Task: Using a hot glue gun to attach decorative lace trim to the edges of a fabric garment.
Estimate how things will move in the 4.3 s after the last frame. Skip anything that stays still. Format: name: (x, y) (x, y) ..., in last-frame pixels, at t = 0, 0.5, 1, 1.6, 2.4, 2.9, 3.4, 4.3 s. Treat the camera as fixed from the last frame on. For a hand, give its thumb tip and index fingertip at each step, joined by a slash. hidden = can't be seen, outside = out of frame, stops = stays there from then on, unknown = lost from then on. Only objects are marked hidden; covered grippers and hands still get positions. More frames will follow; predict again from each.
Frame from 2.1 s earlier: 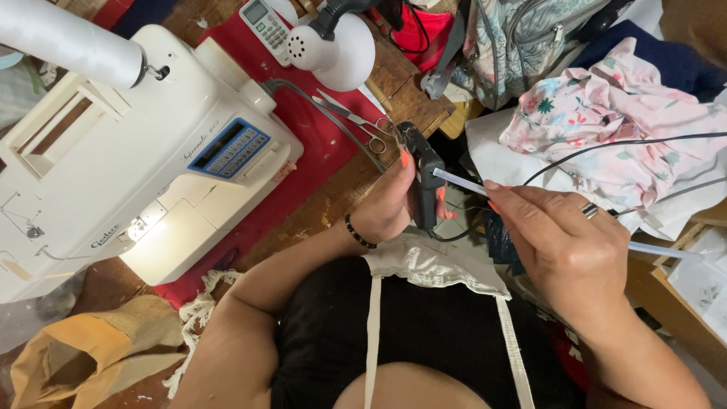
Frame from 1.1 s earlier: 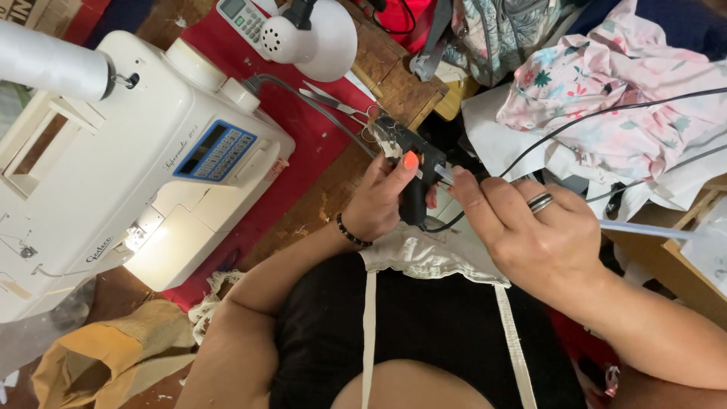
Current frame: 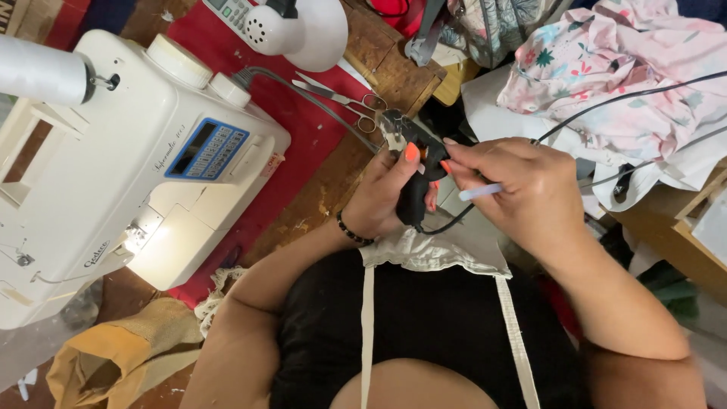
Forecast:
black hot glue gun: (418, 150) (406, 147) (402, 141) (399, 189) (368, 149) (375, 160) (365, 159) (377, 148)
long translucent glue stick: (482, 191) (478, 185) (477, 168) (447, 76) (365, 100) (379, 78) stops
silver metal scissors: (340, 99) (340, 99) (340, 99) (340, 99) (340, 99) (355, 72) (388, 89) (452, 172)
left hand: (415, 148)/(429, 175) (407, 155)/(410, 124) (394, 141)/(425, 167) (388, 161)/(408, 199) (351, 138)/(378, 142) (360, 149)/(389, 161) (344, 146)/(380, 156) (402, 175)/(394, 147)
right hand: (453, 159)/(451, 155) (432, 157)/(438, 150) (435, 144)/(434, 143) (391, 93)/(366, 92) (331, 87)/(333, 82) (354, 98)/(346, 76) (401, 105)/(427, 97) (455, 182)/(465, 173)

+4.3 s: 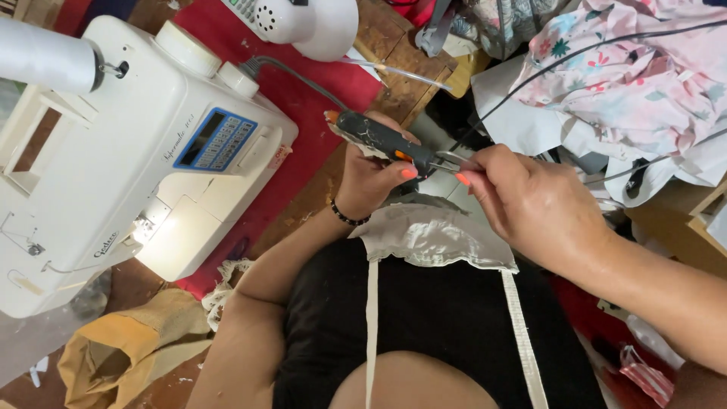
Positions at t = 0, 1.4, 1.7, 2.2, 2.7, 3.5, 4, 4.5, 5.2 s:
black hot glue gun: (389, 142) (415, 137) (417, 145) (465, 147) (431, 178) (443, 215) (439, 165) (428, 185) (434, 205)
silver metal scissors: (466, 166) (483, 164) (530, 146) (541, 158) (689, 246) (544, 245) (531, 195) (535, 219) (520, 237)
left hand: (414, 169)/(405, 141) (402, 118)/(413, 128) (421, 155)/(429, 151) (428, 175)/(436, 133) (454, 196)/(457, 169) (465, 197)/(474, 218) (499, 141)/(473, 132) (475, 150)/(468, 132) (478, 169)/(475, 148)
right hand: (468, 177)/(479, 167) (479, 178)/(479, 187) (517, 162)/(524, 150) (498, 138)/(487, 137) (684, 226)/(622, 218) (497, 249)/(503, 237) (484, 188)/(488, 178) (484, 201)/(476, 202) (477, 235)/(472, 221)

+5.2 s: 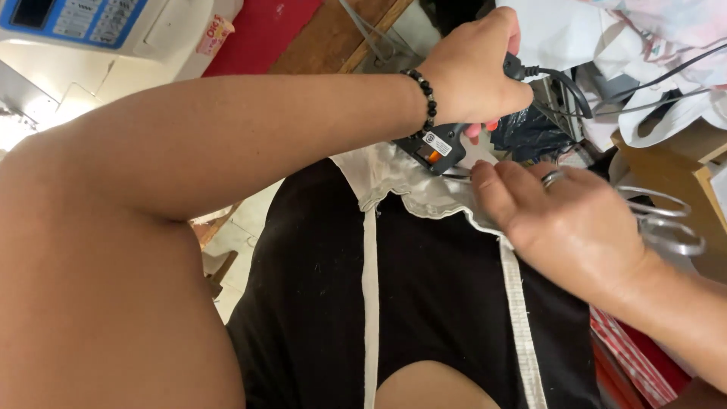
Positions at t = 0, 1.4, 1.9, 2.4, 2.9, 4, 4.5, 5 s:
black hot glue gun: (437, 139) (442, 117) (446, 105) (450, 97) (468, 99) (460, 121) (456, 106) (451, 111)
silver metal scissors: (545, 195) (557, 158) (572, 168) (568, 161) (578, 179) (521, 157) (592, 162) (597, 181)
left hand: (508, 95)/(509, 62) (529, 67)/(525, 31) (531, 51)/(521, 12) (545, 31)/outside (561, 27)/outside (562, 71)/(564, 19) (552, 48)/(548, 1) (534, 36)/(526, 0)
right hand: (488, 185)/(486, 168) (490, 163)/(496, 160) (546, 144)/(518, 144) (503, 149)/(510, 143) (519, 158)/(524, 145) (504, 169)/(496, 170) (527, 148)/(532, 137) (517, 144)/(515, 130)

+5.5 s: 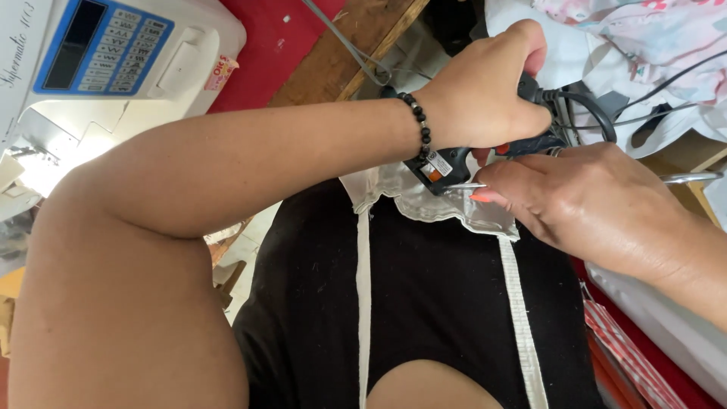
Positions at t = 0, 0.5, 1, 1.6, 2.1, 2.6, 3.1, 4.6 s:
black hot glue gun: (441, 162) (438, 170) (435, 177) (479, 142) (460, 124) (464, 133) (475, 117) (515, 63)
silver metal scissors: (551, 184) (538, 198) (540, 198) (476, 213) (600, 203) (577, 198) (516, 162) (564, 147)
left hand: (533, 117)/(528, 78) (524, 134)/(524, 97) (517, 147)/(522, 112) (604, 69)/(591, 25) (564, 48)/outside (567, 49)/outside (585, 16)/outside outside
right hand: (504, 193)/(510, 197) (492, 205)/(479, 204) (471, 221)/(483, 203) (463, 221)/(454, 217) (523, 164)/(532, 154) (506, 163)/(513, 155) (504, 170)/(497, 185) (537, 153)/(509, 162)

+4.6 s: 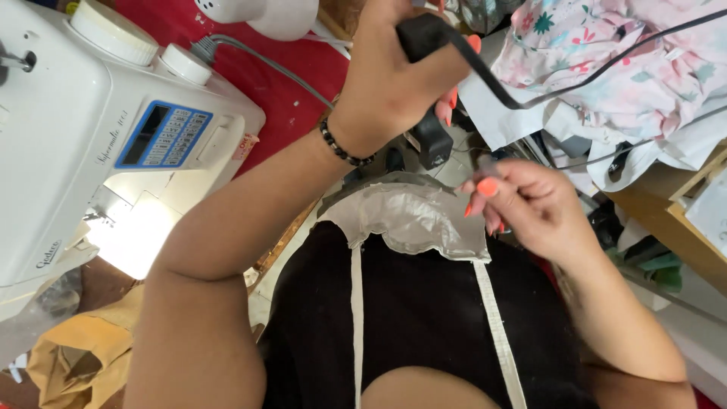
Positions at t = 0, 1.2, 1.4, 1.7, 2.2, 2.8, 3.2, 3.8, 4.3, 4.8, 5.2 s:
black hot glue gun: (429, 127) (340, 61) (336, 57) (344, 59) (377, 104) (390, 141) (403, 147) (408, 154) (413, 148) (424, 112) (448, 175)
long translucent glue stick: hidden (403, 74) (417, 90) (457, 134) (514, 190) (538, 210) (530, 194) (523, 200) (483, 217) (471, 204) (481, 233)
silver metal scissors: (491, 182) (302, 129) stops
left hand: (474, 45)/(467, 23) outside outside outside (383, 11)/(354, 7) (412, 51)/(378, 41) (439, 54)/(403, 48) (450, 54)/(408, 48) (471, 58)/(421, 45) (529, 39)/outside (398, 212)/(480, 138)
right hand: (482, 190)/(466, 199) (322, 57)/(322, 45) (366, 46)/(355, 29) (484, 150)/(476, 135) (478, 163)/(468, 156) (464, 166)/(438, 164) (444, 175)/(437, 170) (437, 166)/(458, 173) (445, 156)/(444, 181) (433, 141)/(438, 154) (486, 171)/(468, 196)

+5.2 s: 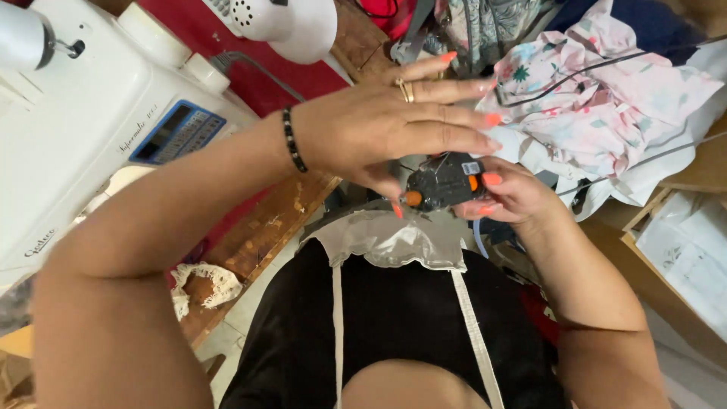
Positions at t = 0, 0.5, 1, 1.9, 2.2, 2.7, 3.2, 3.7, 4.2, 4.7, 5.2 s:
black hot glue gun: (446, 182) (416, 158) (421, 187) (407, 177) (410, 185) (415, 195) (419, 189) (422, 202) (413, 193) (397, 168) (397, 167)
long translucent glue stick: (477, 233) (537, 215) (488, 222) (523, 218) (517, 224) (473, 228) (478, 209) (492, 208) (508, 208) (526, 207) (533, 206)
left hand: (416, 200)/(485, 141) (436, 180)/(439, 182) (442, 215)/(444, 198) (430, 196)/(423, 218) (438, 201)/(414, 234) (443, 222)/(440, 207) (445, 212)/(445, 187) (441, 223)/(441, 200) (433, 217)/(439, 199) (399, 165)/(409, 154) (411, 174)/(417, 166)
right hand: (482, 178)/(463, 202) (471, 192)/(473, 178) (479, 222)/(483, 209) (457, 205)/(464, 193) (459, 212)/(465, 203) (467, 215)/(459, 240) (467, 211)/(473, 200) (475, 226)/(470, 234) (472, 222)/(472, 201) (441, 191)/(451, 180) (439, 190)/(448, 177)

